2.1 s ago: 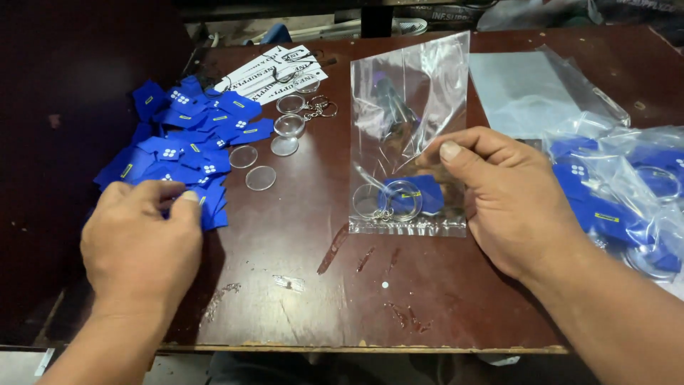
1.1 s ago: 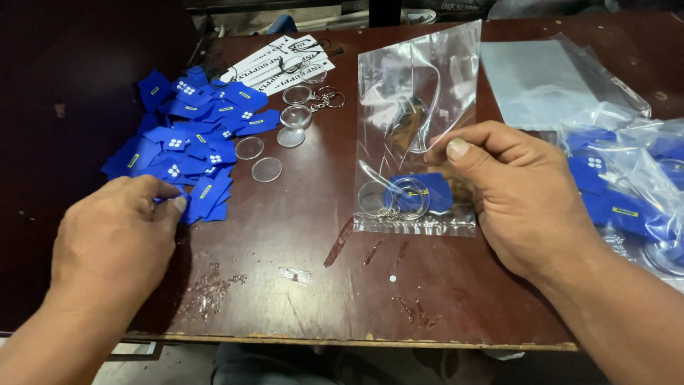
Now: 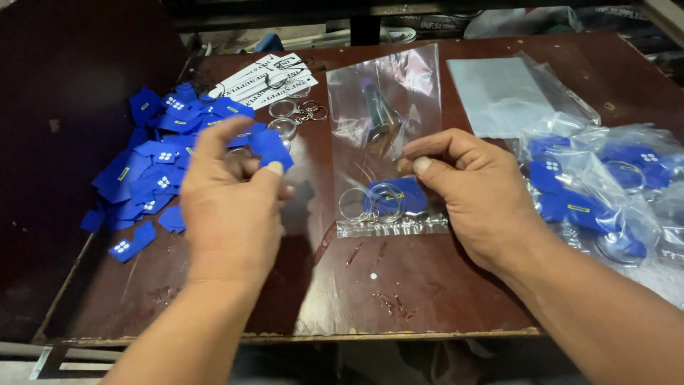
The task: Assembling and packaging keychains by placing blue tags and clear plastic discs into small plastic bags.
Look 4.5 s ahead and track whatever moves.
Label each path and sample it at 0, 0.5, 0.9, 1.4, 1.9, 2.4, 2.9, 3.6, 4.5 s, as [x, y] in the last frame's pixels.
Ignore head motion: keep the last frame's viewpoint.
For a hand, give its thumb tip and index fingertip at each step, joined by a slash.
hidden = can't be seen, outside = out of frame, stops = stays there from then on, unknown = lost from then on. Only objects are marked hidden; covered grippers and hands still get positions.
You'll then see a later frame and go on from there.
clear plastic bag with keychain parts: [388, 148] [390, 145] [380, 172] [385, 180] [387, 206] [395, 234] [387, 236] [386, 196] [385, 195]
blue tag with white dots: [269, 150] [298, 124] [346, 128] [367, 140] [382, 149] [392, 182] [391, 164] [443, 70] [388, 102]
left hand: [272, 170]/[254, 123] [341, 111]/[344, 133] [354, 133]/[351, 135] [364, 164]/[375, 141] [371, 177]/[387, 152] [372, 189]/[390, 178] [375, 178]/[369, 191] [346, 146]/[352, 141] [357, 153]/[351, 155]
right hand: [414, 164]/[404, 153] [420, 160]/[408, 149] [423, 146]/[397, 155] [435, 128]/[420, 116] [399, 139]/[398, 150] [379, 168]/[377, 159] [387, 159]/[395, 155] [447, 70]/[454, 59] [408, 92]/[403, 95]

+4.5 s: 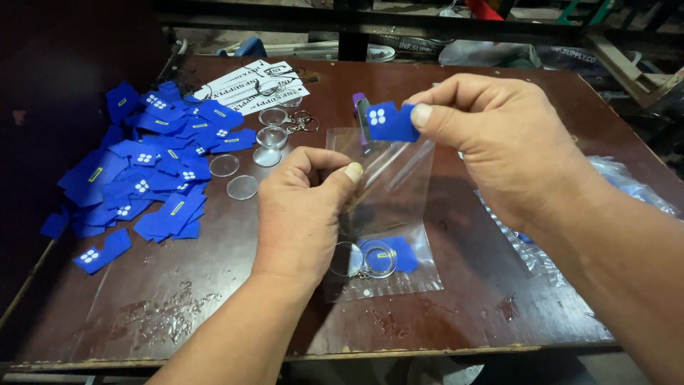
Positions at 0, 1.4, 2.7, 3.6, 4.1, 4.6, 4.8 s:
clear plastic bag with keychain parts: [383, 212] [384, 216] [360, 197] [360, 196] [363, 197] stops
blue tag with white dots: [392, 122] [408, 131] [395, 263] [424, 194] [416, 93] [391, 88] [378, 104]
left hand: [357, 168]/[351, 170] [357, 169]/[355, 177] [324, 147]/[323, 156] [333, 158]/[330, 160] [336, 163]/[334, 155] [344, 162]/[339, 168] [345, 164]/[339, 167]
right hand: [414, 115]/[409, 117] [430, 113]/[424, 138] [440, 109]/[436, 120] [441, 200]/[435, 204] [424, 100]/[418, 98] [412, 89]/[411, 100] [400, 103]/[400, 116]

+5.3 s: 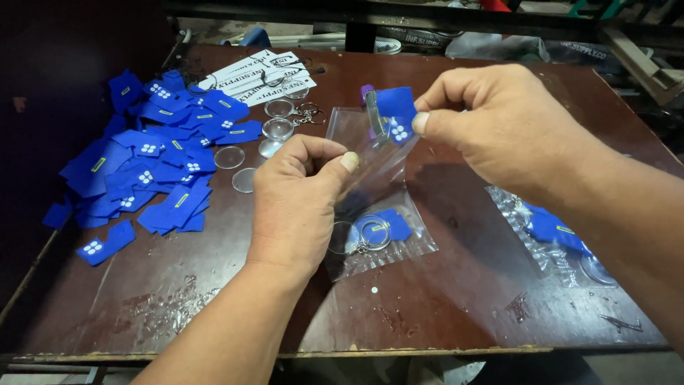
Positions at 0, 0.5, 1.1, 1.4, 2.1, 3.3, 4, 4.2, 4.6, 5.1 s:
clear plastic bag with keychain parts: [378, 190] [378, 190] [379, 194] [379, 192] [398, 148] [372, 187] [382, 200] [378, 206] [376, 215] [395, 237]
blue tag with white dots: [394, 114] [386, 106] [381, 149] [368, 191] [392, 176] [370, 178] [374, 202] [374, 202] [371, 215] [382, 231]
left hand: [351, 158]/[348, 161] [352, 158]/[349, 160] [355, 161]/[351, 161] [347, 151]/[349, 150] [377, 154]/[368, 135] [354, 163]/[370, 161] [357, 169]/[367, 184] [357, 160]/[370, 178] [368, 165]/[374, 173] [369, 203]/[383, 188]
right hand: [414, 125]/[409, 134] [411, 123]/[388, 94] [410, 116]/[409, 123] [408, 126]/[405, 136] [424, 88]/[433, 109] [415, 196]/[384, 169] [425, 182]/[410, 141] [412, 192]/[391, 161] [409, 197]/[384, 172] [380, 181]/[378, 197]

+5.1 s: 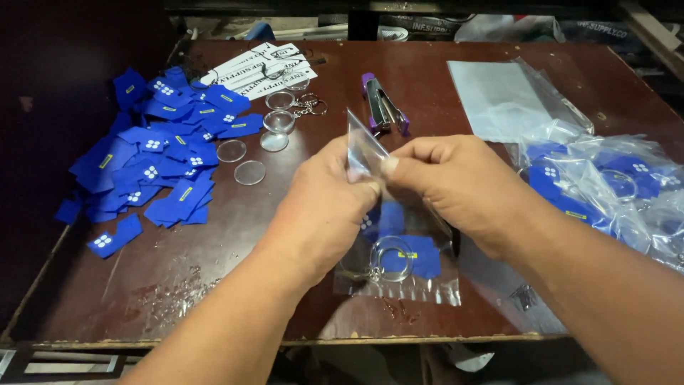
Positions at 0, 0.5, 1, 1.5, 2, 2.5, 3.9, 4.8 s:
clear plastic bag with keychain parts: [395, 225] [398, 210] [404, 190] [406, 176] [419, 190] [402, 194] [400, 219] [400, 229]
blue tag with white dots: [382, 219] [389, 198] [393, 186] [392, 163] [404, 165] [387, 192] [386, 205] [384, 222]
left hand: [368, 191]/[382, 176] [370, 170]/[374, 180] [370, 167]/[384, 155] [368, 137]/[390, 132] [366, 153]/[403, 142] [356, 165]/[385, 148] [374, 175]/[385, 165] [388, 186]/[380, 197]
right hand: [380, 169]/[377, 185] [399, 150]/[398, 153] [410, 132]/[400, 126] [419, 129]/[410, 119] [432, 143]/[422, 121] [418, 137]/[400, 121] [419, 179]/[403, 169] [405, 182]/[397, 190]

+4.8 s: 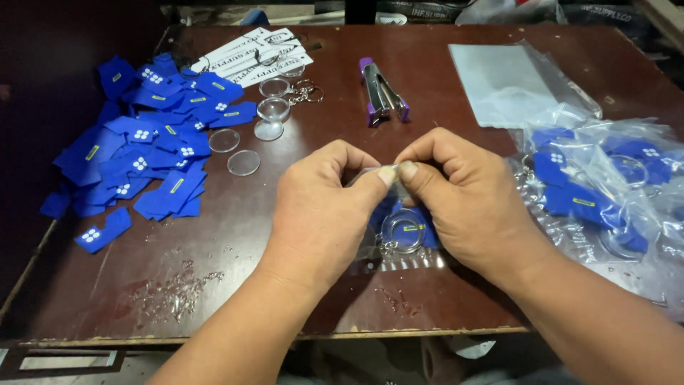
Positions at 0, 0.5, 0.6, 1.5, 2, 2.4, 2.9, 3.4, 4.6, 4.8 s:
blue tag with white dots: [383, 212] [392, 214] [396, 211] [396, 211] [393, 211] [393, 210] [400, 216] [399, 214] [408, 215] [407, 206]
purple and metal stapler: [382, 92] [382, 92] [382, 92] [466, 90] [494, 79] [455, 94] [411, 108] [395, 126] [399, 124] [412, 112]
left hand: [387, 174]/[378, 186] [377, 173]/[376, 186] [379, 171]/[380, 185] [382, 171]/[378, 185] [381, 172]/[379, 188] [380, 174]/[379, 189] [389, 180]/[383, 194] [384, 182]/[383, 189] [395, 193]/[386, 196] [377, 178]/[374, 186]
right hand: [405, 170]/[397, 178] [411, 154]/[401, 159] [424, 108]/[417, 105] [487, 48]/[432, 61] [517, 29]/[463, 45] [468, 75]/[433, 79] [399, 66]/[407, 105] [405, 57]/[386, 107] [407, 55]/[402, 118] [423, 44]/[404, 95]

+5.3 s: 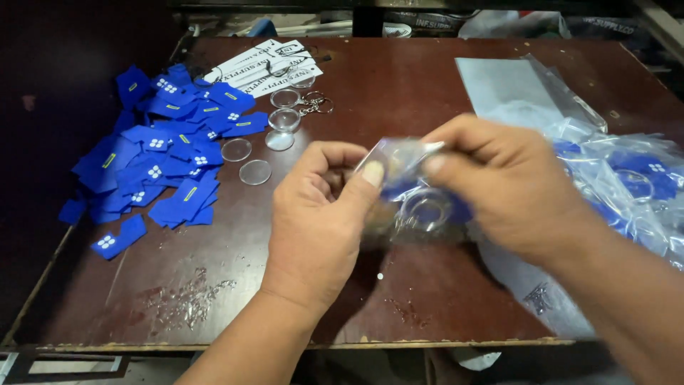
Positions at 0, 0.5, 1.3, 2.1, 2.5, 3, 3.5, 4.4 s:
clear plastic bag with keychain parts: [417, 192] [534, 170] [534, 170] [534, 170] [534, 170] [534, 170] hidden hidden
blue tag with white dots: [402, 187] [533, 159] hidden hidden hidden hidden hidden hidden
purple and metal stapler: [423, 149] [421, 174] stops
empty clear plastic bag: hidden [509, 96] [500, 98] [527, 73] [421, 181] [396, 214] [401, 211] [380, 220]
left hand: [376, 167]/[371, 164] [383, 172]/[376, 162] [387, 183]/[393, 182] [387, 168]/[393, 165] [373, 150]/[356, 126] [355, 165]/[348, 136] [366, 142]/[348, 136] [330, 159]/[332, 184]
right hand: [426, 167]/[411, 161] [549, 88]/[553, 67] [500, 103]/[515, 115] [527, 64]/[534, 24] [429, 193]/[403, 163] [463, 104]/[401, 145] [418, 131]/[419, 132] [420, 138]/[398, 136]

